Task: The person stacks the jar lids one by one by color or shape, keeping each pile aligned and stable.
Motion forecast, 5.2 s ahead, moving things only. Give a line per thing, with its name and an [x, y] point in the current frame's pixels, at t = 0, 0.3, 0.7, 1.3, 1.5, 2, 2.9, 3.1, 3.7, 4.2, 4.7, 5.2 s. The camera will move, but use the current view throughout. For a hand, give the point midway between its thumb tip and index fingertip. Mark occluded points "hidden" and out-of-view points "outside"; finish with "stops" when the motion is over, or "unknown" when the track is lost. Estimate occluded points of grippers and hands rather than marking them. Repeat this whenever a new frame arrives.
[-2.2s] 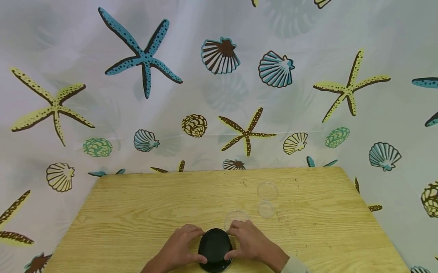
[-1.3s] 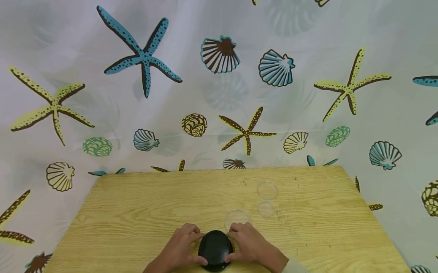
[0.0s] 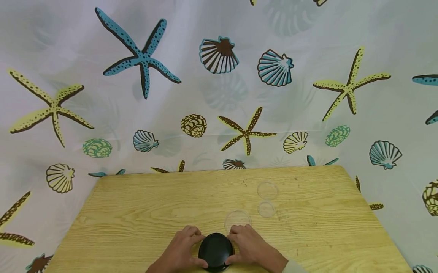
left hand: [199, 240] [198, 241] [198, 241] [198, 242] [198, 242] [198, 241] [198, 241] [198, 240] [200, 232] [202, 226] [205, 223] [207, 219]
right hand: [214, 240] [214, 240] [214, 240] [214, 242] [214, 241] [213, 240] [214, 239] [215, 239] [218, 232] [221, 224] [223, 219] [225, 217]

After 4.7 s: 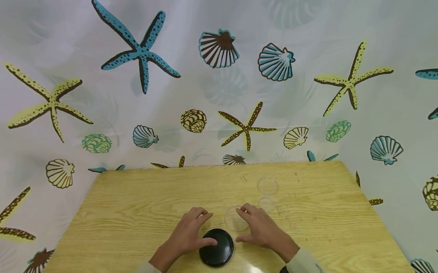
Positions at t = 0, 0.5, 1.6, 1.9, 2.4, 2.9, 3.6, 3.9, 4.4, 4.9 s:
left hand: [205, 218] [207, 215] [214, 207] [214, 207] [214, 206] [215, 205] [219, 208] stops
right hand: [223, 215] [225, 212] [230, 206] [232, 206] [233, 205] [232, 207] stops

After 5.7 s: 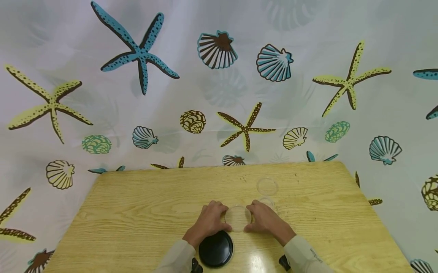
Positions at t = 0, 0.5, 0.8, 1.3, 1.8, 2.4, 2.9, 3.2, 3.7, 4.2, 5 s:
large clear lid: [238, 218] [239, 218] [240, 217] [241, 217] [243, 219] [245, 221] [247, 224] [248, 227] [250, 230] [251, 233] [253, 237]
left hand: [219, 210] [219, 209] [220, 209] [221, 210] [223, 212] [225, 214] [227, 217] [227, 219] [229, 223] [230, 225] [231, 227]
right hand: [232, 210] [232, 210] [233, 209] [235, 209] [236, 210] [239, 213] [240, 216] [241, 218] [242, 220] [244, 224] [245, 227]

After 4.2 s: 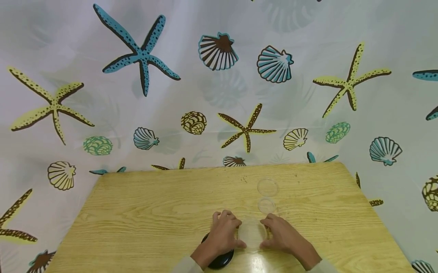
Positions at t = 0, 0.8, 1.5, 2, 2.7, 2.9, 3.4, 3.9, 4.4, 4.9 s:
large clear lid: [252, 234] [253, 238] [254, 240] stops
left hand: [231, 225] [232, 228] [233, 231] [233, 233] [233, 234] [233, 234] [231, 233] [232, 228] [234, 221] [235, 215]

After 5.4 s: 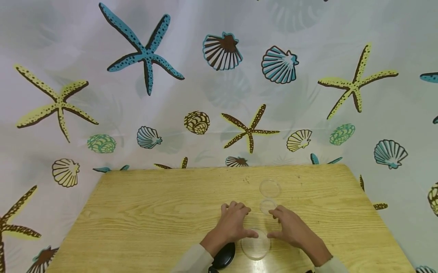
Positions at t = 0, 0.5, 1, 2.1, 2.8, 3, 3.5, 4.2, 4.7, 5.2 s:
left hand: [240, 214] [239, 208] [239, 202] [242, 189] [243, 185] [244, 184] [245, 181] [245, 180] stops
right hand: [252, 215] [253, 207] [255, 202] [260, 191] [259, 187] [259, 186] [259, 183] stops

